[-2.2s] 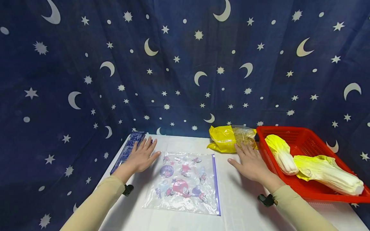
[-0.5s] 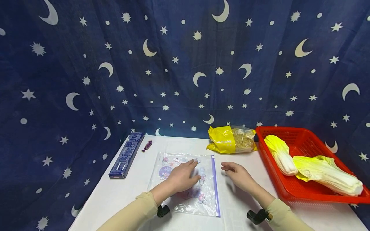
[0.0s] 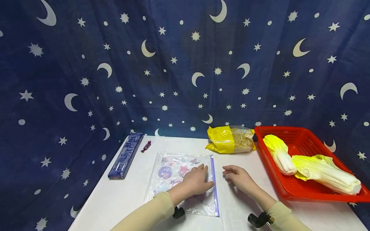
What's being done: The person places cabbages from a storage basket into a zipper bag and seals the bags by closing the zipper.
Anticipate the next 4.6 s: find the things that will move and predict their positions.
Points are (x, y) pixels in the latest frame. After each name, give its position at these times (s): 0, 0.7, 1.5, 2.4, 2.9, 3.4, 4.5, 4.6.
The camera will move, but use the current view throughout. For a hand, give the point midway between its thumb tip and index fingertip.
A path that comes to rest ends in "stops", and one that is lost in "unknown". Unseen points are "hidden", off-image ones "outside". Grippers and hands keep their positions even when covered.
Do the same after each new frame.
clear printed zipper bag with purple zip: (183, 184) (184, 183) (182, 183) (185, 181) (188, 174) (192, 173) (197, 178) (198, 178)
left hand: (211, 176) (214, 183) (207, 174) (209, 170) (206, 166) (201, 164) (199, 160) (198, 159)
right hand: (227, 173) (228, 175) (221, 173) (218, 173) (220, 168) (223, 164) (226, 160) (227, 159)

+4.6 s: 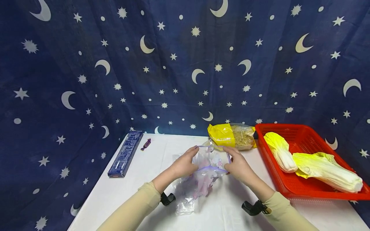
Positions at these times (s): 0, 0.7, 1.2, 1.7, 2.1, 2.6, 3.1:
clear printed zipper bag with purple zip: (198, 176) (203, 176) (202, 174) (198, 171) (197, 170) stops
right hand: (227, 157) (230, 156) (229, 155) (221, 161) stops

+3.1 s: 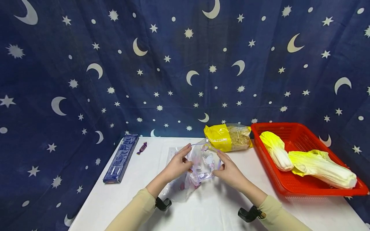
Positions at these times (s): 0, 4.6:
large napa cabbage: (322, 168) (312, 145)
right hand: (217, 163) (314, 145)

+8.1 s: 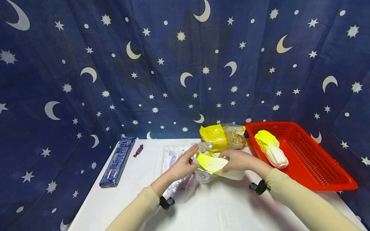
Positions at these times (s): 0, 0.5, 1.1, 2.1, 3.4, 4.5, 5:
clear printed zipper bag with purple zip: (184, 173) (186, 170) (186, 171) (184, 171) (187, 169) stops
large napa cabbage: (219, 166) (218, 164) (216, 163) (210, 165) (206, 158) (204, 159) (202, 161)
left hand: (199, 156) (202, 157) (204, 160) (203, 158) (205, 161) (202, 158) (196, 156)
right hand: (222, 168) (220, 164) (215, 160) (210, 166) (212, 158) (208, 161) (217, 157)

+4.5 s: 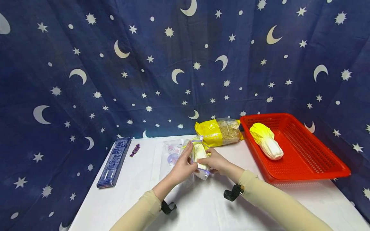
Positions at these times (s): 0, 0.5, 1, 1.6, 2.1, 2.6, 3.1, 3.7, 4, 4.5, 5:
clear printed zipper bag with purple zip: (184, 164) (184, 165) (182, 165) (184, 162) (186, 161) (186, 160) (185, 156) (186, 153) (187, 151) (193, 150) (194, 150)
large napa cabbage: (199, 155) (197, 157) (194, 157) (188, 153) (188, 149) (187, 147) (188, 138) (188, 133) (189, 132) (192, 133) (192, 135)
left hand: (196, 154) (190, 152) (186, 152) (176, 148) (174, 145) (173, 145) (176, 135) (178, 126) stops
right hand: (203, 157) (212, 152) (208, 159) (205, 150) (203, 144) (201, 140) (200, 131) (199, 126) (197, 126) (202, 123) (202, 123)

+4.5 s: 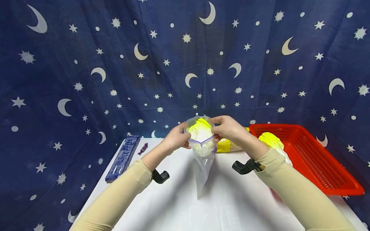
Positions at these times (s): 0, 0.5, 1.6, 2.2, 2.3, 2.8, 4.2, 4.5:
clear printed zipper bag with purple zip: (202, 153) (203, 153) (198, 150) (178, 147) (177, 149) (178, 153) (185, 153) (186, 154)
large napa cabbage: (202, 135) (202, 138) (198, 160) (170, 156) (169, 157) (168, 161) (172, 163) (174, 163)
left hand: (189, 129) (189, 128) (186, 122) (179, 121) (179, 124) (183, 132) (189, 136) (191, 136)
right hand: (212, 127) (213, 127) (210, 125) (200, 140) (198, 142) (202, 145) (209, 143) (210, 144)

